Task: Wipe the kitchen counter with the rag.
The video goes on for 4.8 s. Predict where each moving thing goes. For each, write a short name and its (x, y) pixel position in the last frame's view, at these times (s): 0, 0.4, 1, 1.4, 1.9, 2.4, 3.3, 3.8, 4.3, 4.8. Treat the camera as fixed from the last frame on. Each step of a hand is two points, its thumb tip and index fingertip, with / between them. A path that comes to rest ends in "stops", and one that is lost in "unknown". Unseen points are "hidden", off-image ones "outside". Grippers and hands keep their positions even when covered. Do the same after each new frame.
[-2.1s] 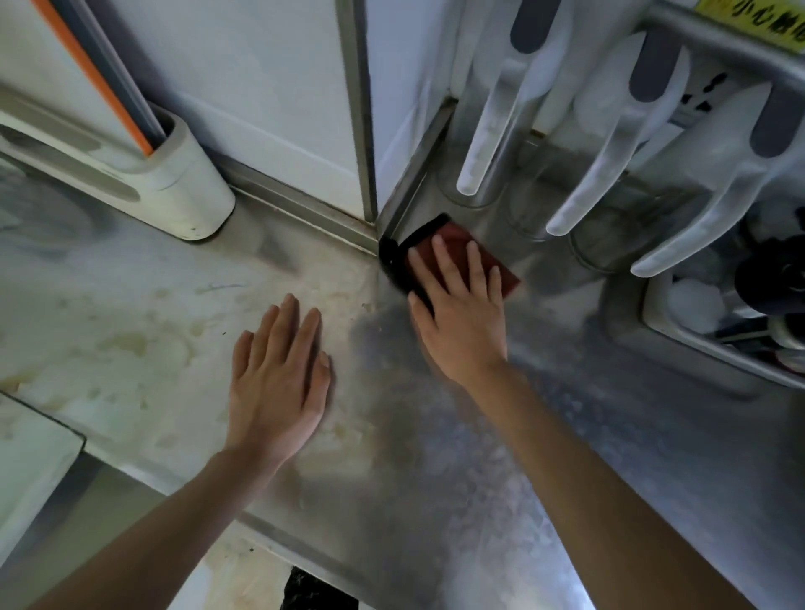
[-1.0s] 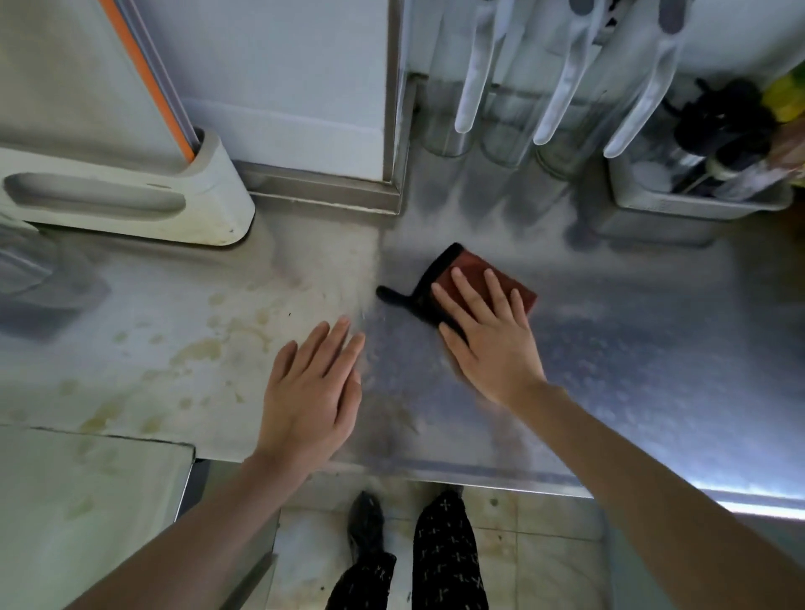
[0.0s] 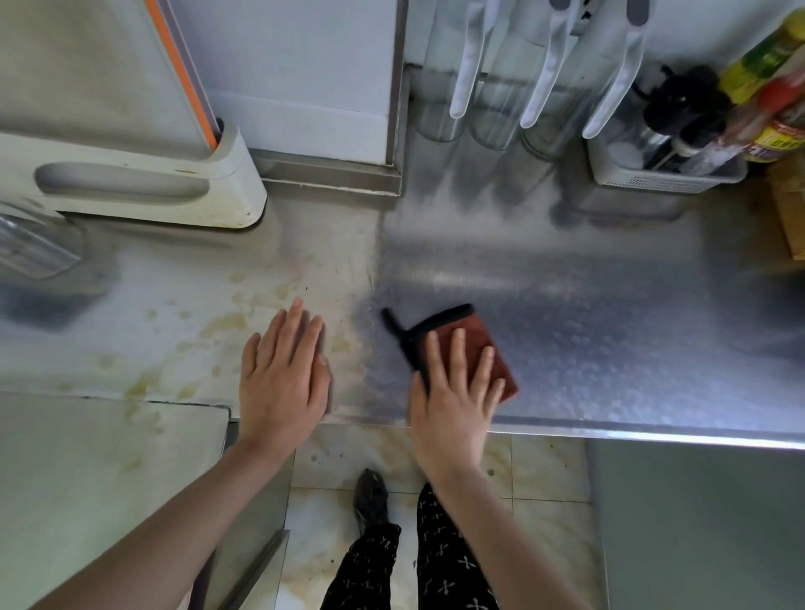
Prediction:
red-brown rag with black trim: (459, 356) (463, 347) (400, 279) (364, 311) (332, 279) (296, 271) (269, 316) (202, 317) (185, 422) (98, 315)
left hand: (316, 355)/(313, 321) (282, 352)/(276, 321) (289, 356)/(285, 324) (291, 355)/(285, 326) (287, 352)/(285, 322) (278, 350)/(279, 331) (145, 479)/(78, 463) (141, 516)/(79, 494) (139, 514)/(80, 492) (151, 514)/(87, 493)
right hand: (414, 374)/(431, 331) (429, 367)/(442, 328) (373, 311)/(373, 271) (363, 358)/(338, 321) (338, 325)/(307, 297) (292, 319)/(268, 292) (239, 341)/(246, 303) (174, 358)/(170, 308) (201, 474)/(158, 437) (98, 356)/(80, 330)

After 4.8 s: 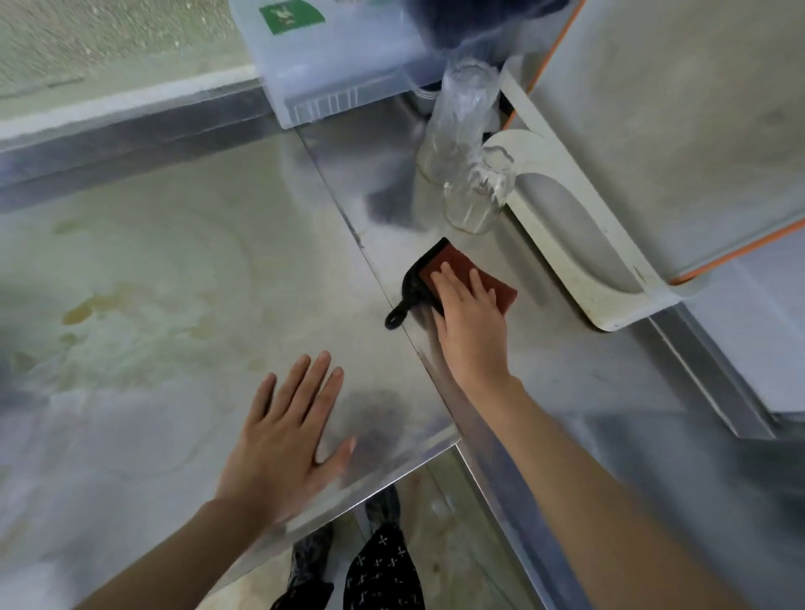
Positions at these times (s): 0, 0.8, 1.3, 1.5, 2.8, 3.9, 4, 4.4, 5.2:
red-brown rag with black trim: (459, 282) (392, 311) (382, 297) (378, 211) (306, 172) (227, 273) (192, 240) (152, 197) (148, 231)
left hand: (349, 437)/(333, 372) (335, 365)/(314, 318) (332, 365)/(312, 321) (334, 368)/(315, 323) (330, 188)/(311, 171) (223, 237)/(193, 222) (179, 196)/(143, 186) (211, 201)/(167, 170) (207, 235)/(170, 205)
right hand: (431, 305)/(436, 276) (354, 348)/(346, 304) (355, 344)/(332, 301) (349, 234)/(361, 182) (377, 220)/(382, 192) (281, 212)/(280, 183) (281, 214)/(279, 184) (279, 212)/(280, 184) (272, 210)/(273, 180)

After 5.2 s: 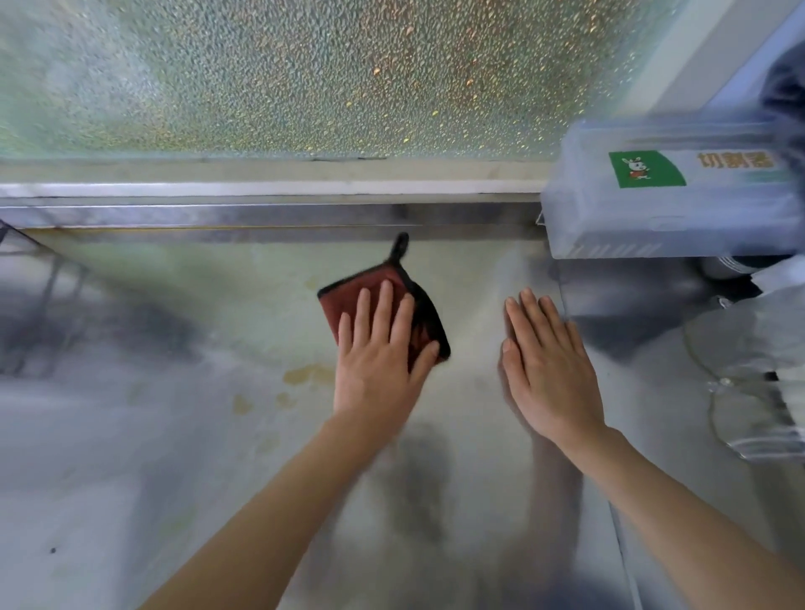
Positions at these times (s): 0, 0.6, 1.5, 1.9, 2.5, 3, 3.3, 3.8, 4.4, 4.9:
red-brown rag with black trim: (382, 314) (314, 356) (310, 376) (311, 486) (293, 458) outside outside outside (260, 576) (259, 553)
left hand: (435, 341)/(408, 294) (358, 385)/(335, 340) (355, 405)/(329, 361) (354, 529)/(335, 461) (350, 493)/(323, 427) outside/(431, 590) outside/(468, 603) outside/(411, 584) outside/(295, 533) outside/(23, 557)
right hand: (509, 341)/(512, 299) (403, 347)/(408, 303) (407, 345)/(410, 305) (440, 482)/(447, 425) (436, 482)/(441, 419) (558, 558)/(540, 507) outside/(604, 558) outside/(598, 564) outside/(543, 592) (199, 567)/(255, 489)

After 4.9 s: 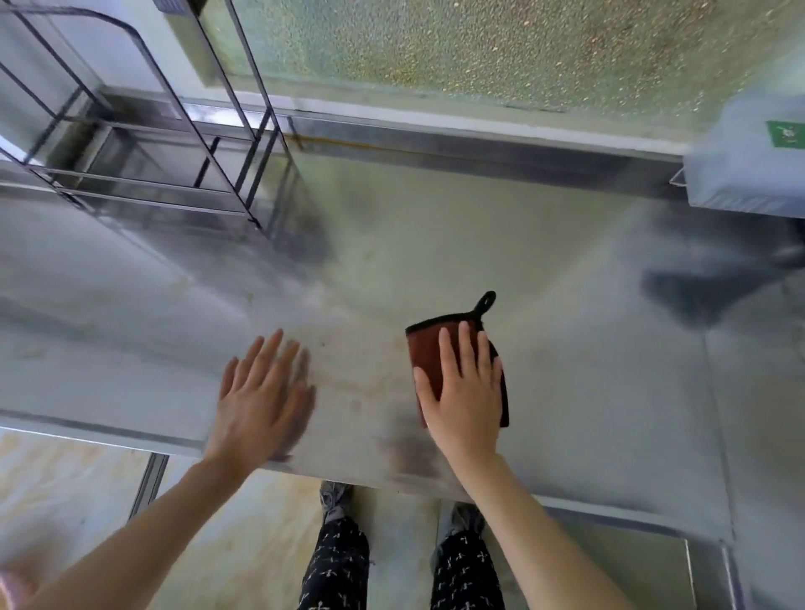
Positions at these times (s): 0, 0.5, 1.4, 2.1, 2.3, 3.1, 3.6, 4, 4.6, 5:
red-brown rag with black trim: (457, 370) (395, 352) (277, 305) (346, 269) (337, 292) (377, 190) (323, 206) (294, 248) (228, 336) (314, 286)
left hand: (304, 387)/(299, 347) (222, 374)/(232, 340) (217, 367)/(218, 333) (223, 367)/(223, 338) (269, 323)/(271, 292) (314, 270)/(310, 242) (308, 278)/(306, 257) (160, 346)/(162, 331) (141, 357)/(149, 329) (139, 355)/(148, 326)
right hand: (421, 368)/(449, 333) (360, 351)/(382, 320) (254, 314)/(255, 284) (316, 277)/(328, 249) (315, 312)/(313, 278) (350, 198)/(352, 175) (299, 223)/(294, 201) (261, 262)/(262, 239) (209, 362)/(193, 336) (288, 292)/(300, 270)

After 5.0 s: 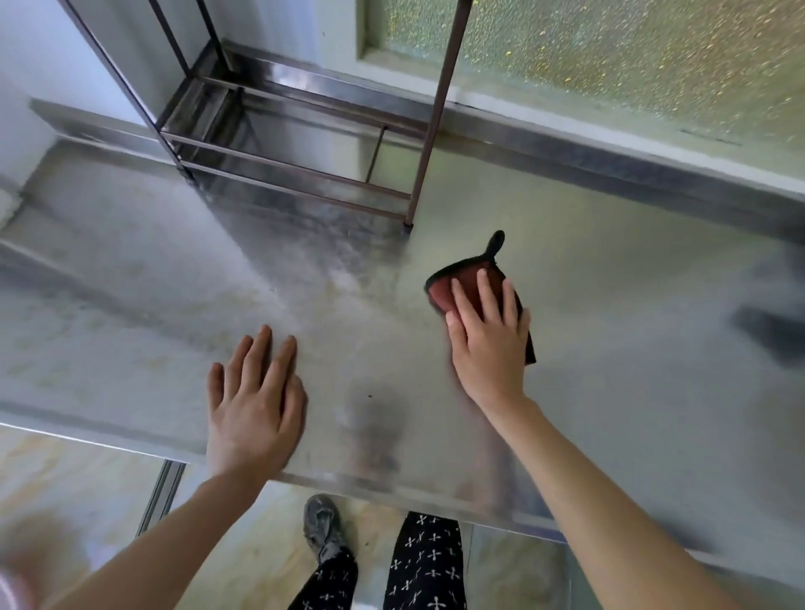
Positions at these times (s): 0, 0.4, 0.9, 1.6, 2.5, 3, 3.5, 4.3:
red-brown rag with black trim: (478, 308) (314, 423) (276, 429) (331, 287) (228, 283) (248, 290) (210, 357) (95, 351)
left hand: (295, 376)/(289, 337) (208, 390)/(212, 350) (183, 373)/(187, 332) (187, 365)/(198, 328) (193, 364)/(201, 334) (177, 368)/(191, 339) outside/(11, 280) outside
right hand: (452, 312)/(455, 286) (280, 446)/(286, 401) (240, 457)/(243, 411) (309, 304)/(307, 272) (214, 316)/(193, 288) (230, 317)/(217, 289) (182, 382)/(191, 346) (54, 349)/(95, 310)

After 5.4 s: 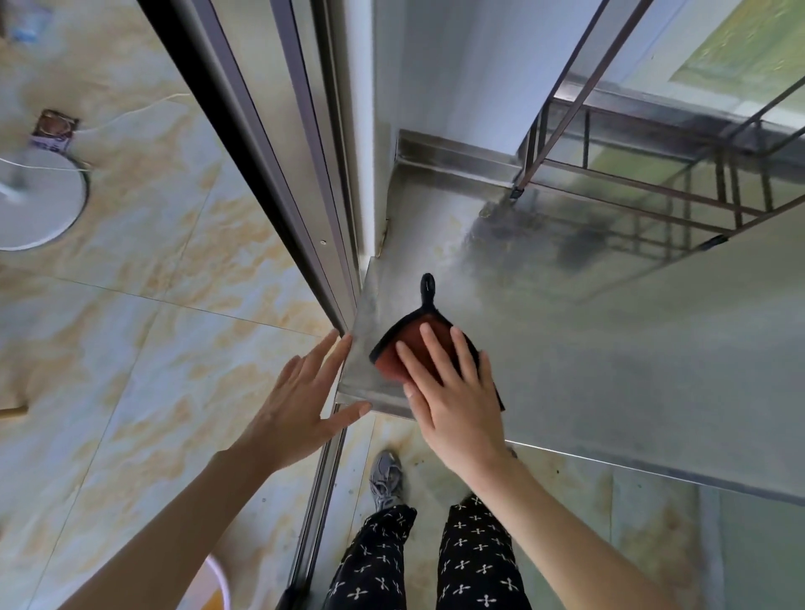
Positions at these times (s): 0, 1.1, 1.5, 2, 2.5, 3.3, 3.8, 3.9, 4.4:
red-brown rag with black trim: (431, 356) (447, 226) (482, 275) (489, 350) (428, 358) (665, 434) outside outside outside
left hand: (371, 399)/(351, 328) (427, 335)/(378, 277) (403, 323)/(382, 280) (372, 403)/(338, 346) (316, 436)/(302, 390) (551, 439)/(540, 387) outside outside outside
right hand: (409, 381)/(405, 343) (429, 241)/(418, 215) (465, 295)/(453, 267) (465, 362)/(462, 328) (396, 374)/(396, 336) (637, 445)/(637, 410) outside outside outside

